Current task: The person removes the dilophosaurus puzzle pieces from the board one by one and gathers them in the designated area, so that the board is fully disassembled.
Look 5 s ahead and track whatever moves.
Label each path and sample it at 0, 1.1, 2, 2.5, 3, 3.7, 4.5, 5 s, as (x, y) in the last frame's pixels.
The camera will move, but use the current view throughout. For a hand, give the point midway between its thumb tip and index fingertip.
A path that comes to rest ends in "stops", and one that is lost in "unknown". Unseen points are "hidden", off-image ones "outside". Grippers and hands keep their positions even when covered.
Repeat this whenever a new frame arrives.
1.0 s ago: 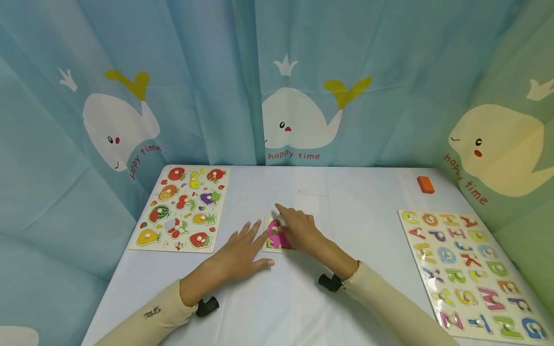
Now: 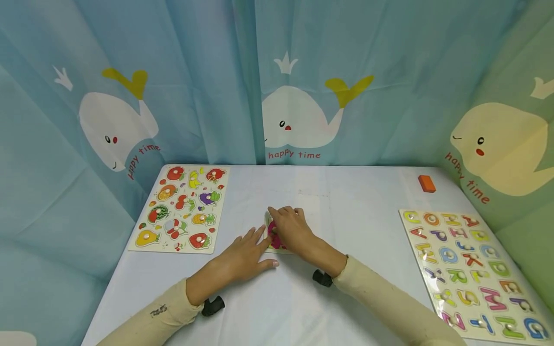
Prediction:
puzzle piece with pink dinosaur head: (272, 222) (270, 221) (271, 221) (271, 221) (271, 219) (327, 214) (333, 217) (333, 218)
right hand: (281, 220) (279, 221) (279, 223) (280, 222) (282, 217) (338, 210) (344, 214) (344, 212)

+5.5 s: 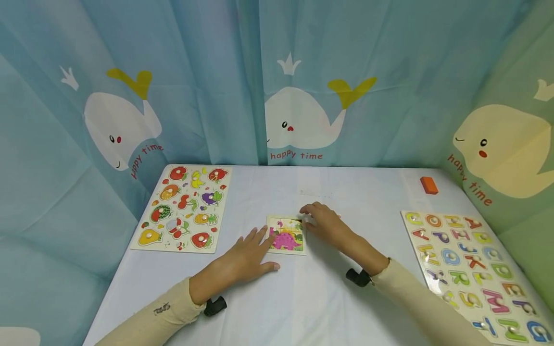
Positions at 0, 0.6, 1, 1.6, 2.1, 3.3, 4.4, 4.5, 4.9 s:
mostly white puzzle piece with pink tip: (285, 223) (284, 223) (283, 223) (284, 223) (284, 223) (283, 222) (289, 217) (300, 210) (355, 214)
right hand: (313, 219) (296, 224) (296, 225) (297, 227) (295, 227) (296, 224) (306, 215) (317, 209) (369, 212)

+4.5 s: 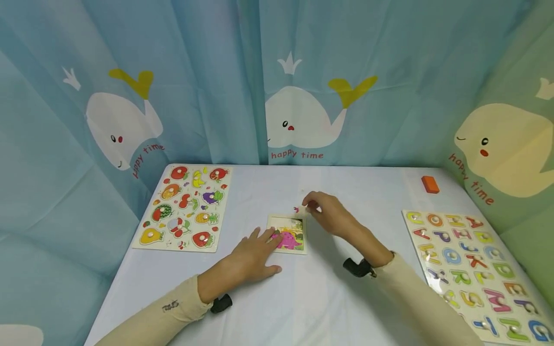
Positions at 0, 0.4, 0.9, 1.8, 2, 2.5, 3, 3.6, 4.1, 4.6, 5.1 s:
mostly white puzzle piece with pink tip: (300, 210) (356, 213) (355, 217) stops
white puzzle piece with green foliage: (297, 224) (297, 224) (297, 224) (297, 224) (297, 224) (297, 224) (297, 223) (296, 223) (296, 221) (320, 211) (377, 218)
right hand: (318, 209) (370, 211) (369, 216) (326, 214) (311, 221) (307, 226) (305, 226) (305, 226) (307, 222) (334, 208) (390, 215)

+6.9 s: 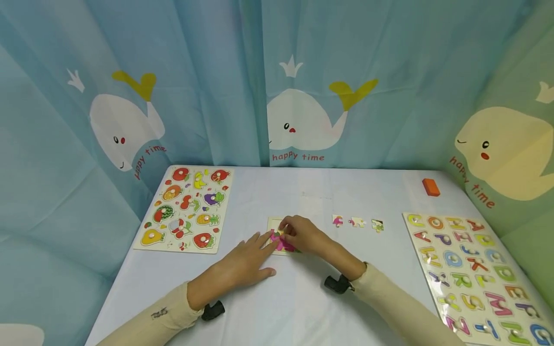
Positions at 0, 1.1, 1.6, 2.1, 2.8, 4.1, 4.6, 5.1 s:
puzzle piece with pink dinosaur neck: (276, 235) (276, 233) (277, 234) (314, 210) (339, 235) hidden (341, 237) (341, 237)
right hand: (292, 235) (290, 235) (291, 237) (328, 213) (351, 233) (306, 231) (297, 235) (298, 234)

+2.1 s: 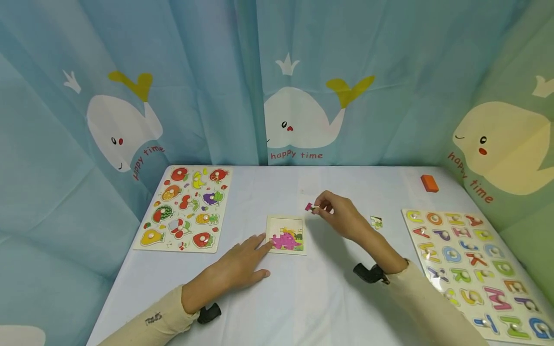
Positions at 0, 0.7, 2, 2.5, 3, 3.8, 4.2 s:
puzzle piece with pink dinosaur neck: (313, 208) (338, 232) hidden (340, 234) stops
pink and orange puzzle piece: (287, 233) (287, 233) (287, 233) (286, 232) (287, 231) (302, 222) (350, 222)
right hand: (326, 210) (350, 231) (305, 229) (297, 233) (297, 232) (315, 219) (363, 217)

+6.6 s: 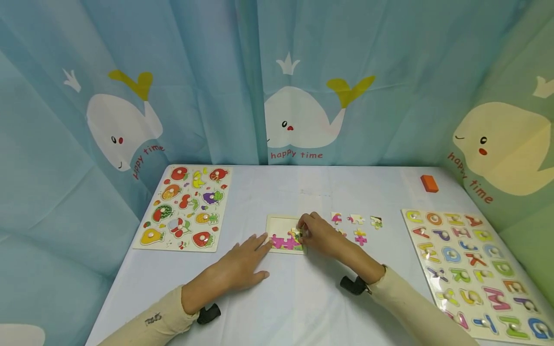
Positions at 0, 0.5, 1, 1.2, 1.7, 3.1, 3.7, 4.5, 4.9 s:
yellow and green puzzle piece: (296, 234) (296, 233) (295, 233) (304, 226) (376, 223) hidden (380, 239) stops
right hand: (310, 235) (309, 236) (310, 236) (320, 228) (390, 224) (380, 229) (289, 239) stops

